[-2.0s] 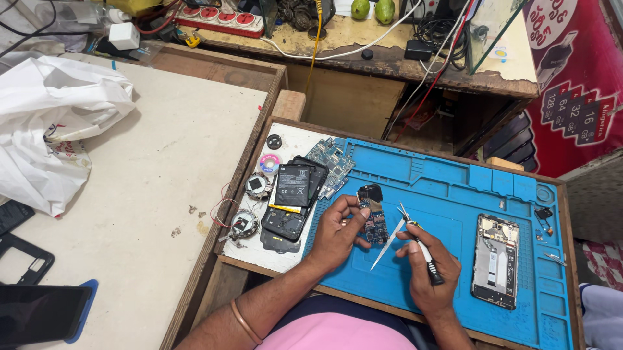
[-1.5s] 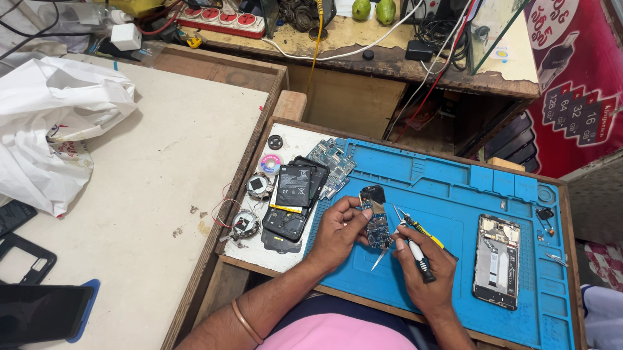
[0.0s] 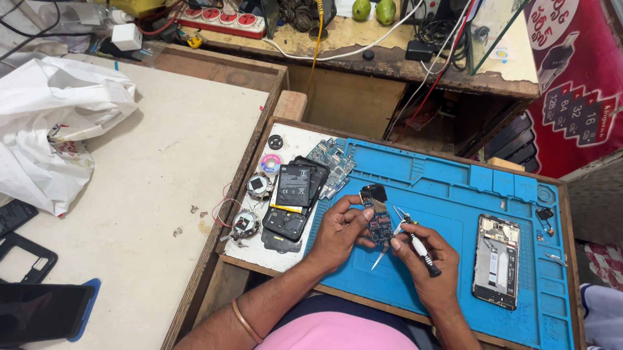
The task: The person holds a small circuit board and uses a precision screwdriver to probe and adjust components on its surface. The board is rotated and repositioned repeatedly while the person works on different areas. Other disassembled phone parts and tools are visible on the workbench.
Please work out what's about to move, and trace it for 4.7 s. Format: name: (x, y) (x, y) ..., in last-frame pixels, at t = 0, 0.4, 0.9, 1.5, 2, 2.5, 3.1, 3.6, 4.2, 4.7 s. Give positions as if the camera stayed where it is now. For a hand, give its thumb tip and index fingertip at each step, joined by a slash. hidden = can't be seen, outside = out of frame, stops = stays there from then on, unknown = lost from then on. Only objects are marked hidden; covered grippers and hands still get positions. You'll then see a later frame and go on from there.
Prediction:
small blue circuit board with black end: (377, 215) (379, 216) (380, 215) (380, 216) (381, 217) (381, 218) (382, 218) (380, 215) (374, 209) (365, 199)
white and black precision screwdriver: (420, 246) (421, 245) (425, 244) (426, 242) (434, 241) (437, 240) (436, 239) (436, 239) (433, 239) (429, 264)
left hand: (368, 212)/(372, 202) (370, 214)/(375, 204) (369, 213)/(373, 203) (370, 214)/(373, 206) (374, 221)/(377, 209) (375, 222)/(379, 211) (375, 221)/(378, 209) (370, 213)/(376, 206) (362, 205)/(368, 200) (353, 198)/(358, 193)
right hand: (397, 245)/(402, 228) (398, 246)/(403, 228) (400, 245)/(406, 227) (402, 244)/(408, 227) (409, 241)/(417, 224) (410, 239)/(420, 223) (413, 239)/(419, 223) (413, 238)/(417, 222) (413, 238)/(415, 225) (417, 249)/(410, 238)

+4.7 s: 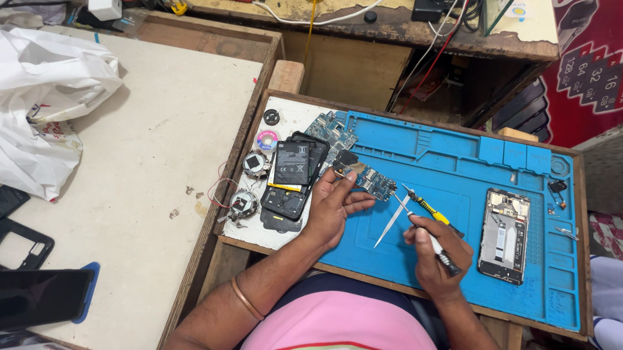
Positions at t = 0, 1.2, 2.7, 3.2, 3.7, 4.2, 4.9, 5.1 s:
small blue circuit board with black end: (365, 176) (367, 176) (367, 184) (371, 186) stops
white and black precision screwdriver: (433, 243) (426, 241) (422, 243) (424, 243) (420, 244) (412, 247) (430, 237) (429, 239)
left hand: (352, 175)/(358, 170) (356, 174)/(359, 171) (358, 180)/(363, 178) (361, 182)/(365, 181) (361, 182)/(365, 181) (361, 183)/(367, 179) (362, 184)/(365, 185) (362, 185)/(365, 185)
right hand: (420, 228)/(413, 217) (409, 228)/(403, 216) (407, 233)/(399, 226) (409, 233)/(400, 226) (406, 233)/(397, 226) (396, 237)/(389, 229) (416, 225)/(408, 218) (416, 228)/(408, 220)

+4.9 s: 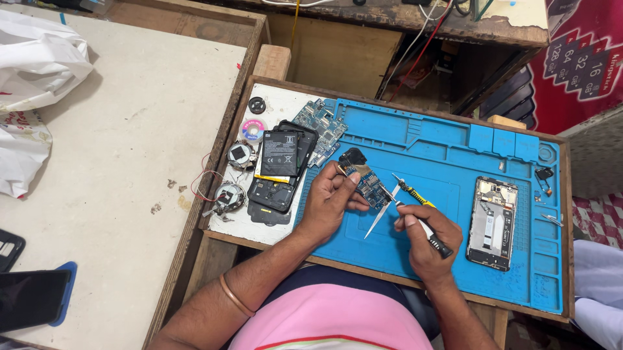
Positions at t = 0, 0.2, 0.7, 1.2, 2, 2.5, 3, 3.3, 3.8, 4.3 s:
white and black precision screwdriver: (423, 227) (422, 229) (423, 216) (410, 219) (405, 220) (403, 222) (402, 221) (402, 223) stops
right hand: (410, 216)/(401, 208) (410, 218)/(401, 211) (407, 210)/(406, 196) (392, 215)/(390, 201) (386, 219)/(386, 201) (381, 223)/(385, 203) (380, 224)/(385, 201) (380, 224)/(385, 203) stops

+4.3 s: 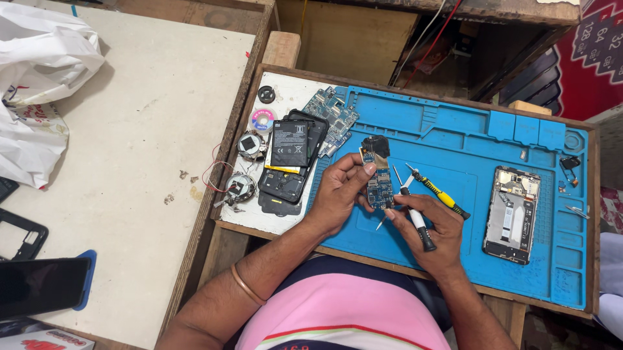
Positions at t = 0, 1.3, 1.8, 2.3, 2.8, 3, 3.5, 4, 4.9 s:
small blue circuit board with black end: (377, 173) (380, 178) (378, 176) (376, 176) (397, 208) (401, 210) (404, 210) (404, 216) (403, 219)
white and black precision screwdriver: (416, 218) (410, 212) (412, 215) (415, 221) (437, 204) (442, 206) (445, 207) stops
left hand: (370, 166)/(378, 167) (373, 171)/(383, 169) (371, 168)/(382, 164) (370, 168)/(381, 162) (396, 204)/(408, 188) (399, 207)/(409, 194) (401, 211)/(408, 203) (399, 214)/(406, 205) (396, 212)/(401, 208)
right hand: (390, 215)/(397, 197) (384, 221)/(395, 185) (388, 218)/(395, 191) (390, 217)/(395, 203) (417, 196)/(420, 186) (421, 197)/(420, 191) (427, 194)/(424, 188) (428, 196)/(424, 191) (425, 196)/(421, 192)

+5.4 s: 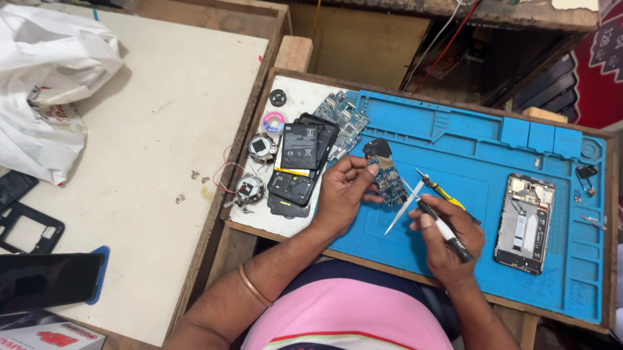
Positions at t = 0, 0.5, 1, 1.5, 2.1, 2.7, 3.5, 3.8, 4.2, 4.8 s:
white and black precision screwdriver: (442, 227) (430, 226) (435, 225) (437, 227) (442, 226) (446, 224) (436, 225) (452, 224) (451, 224) (457, 222)
right hand: (426, 215)/(426, 199) (412, 216)/(408, 200) (417, 213)/(414, 198) (417, 214)/(413, 202) (423, 215)/(418, 202) (425, 213)/(418, 203) (417, 218)/(411, 206) (432, 214)/(424, 204) (431, 213)/(425, 203) (438, 211)/(431, 201)

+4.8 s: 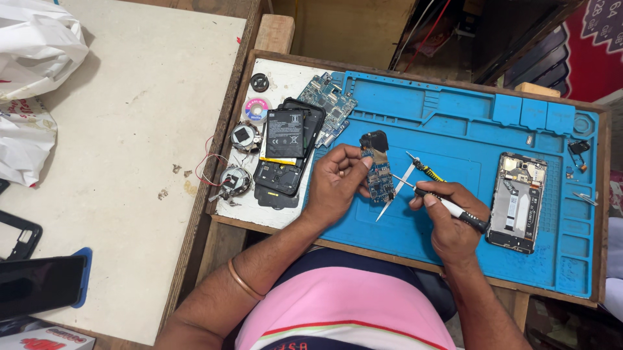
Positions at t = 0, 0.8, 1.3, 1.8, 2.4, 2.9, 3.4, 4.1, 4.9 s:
small blue circuit board with black end: (378, 167) (382, 172) (373, 160) stops
white and black precision screwdriver: (449, 206) (450, 204) (433, 213) (437, 214) (435, 214) (426, 219) (425, 218) (420, 219) (438, 209)
left hand: (368, 162)/(370, 161) (375, 170)/(376, 165) (363, 156)/(364, 155) (361, 156)/(364, 153) (360, 153)/(360, 153) (359, 153)/(360, 153) (362, 155)/(362, 155) stops
right hand: (429, 195)/(422, 185) (429, 193)/(421, 184) (413, 202)/(407, 192) (414, 204)/(406, 196) (414, 202)/(407, 193) (405, 208)/(399, 197) (402, 207)/(397, 195) (399, 211)/(393, 198) (418, 197)/(413, 186)

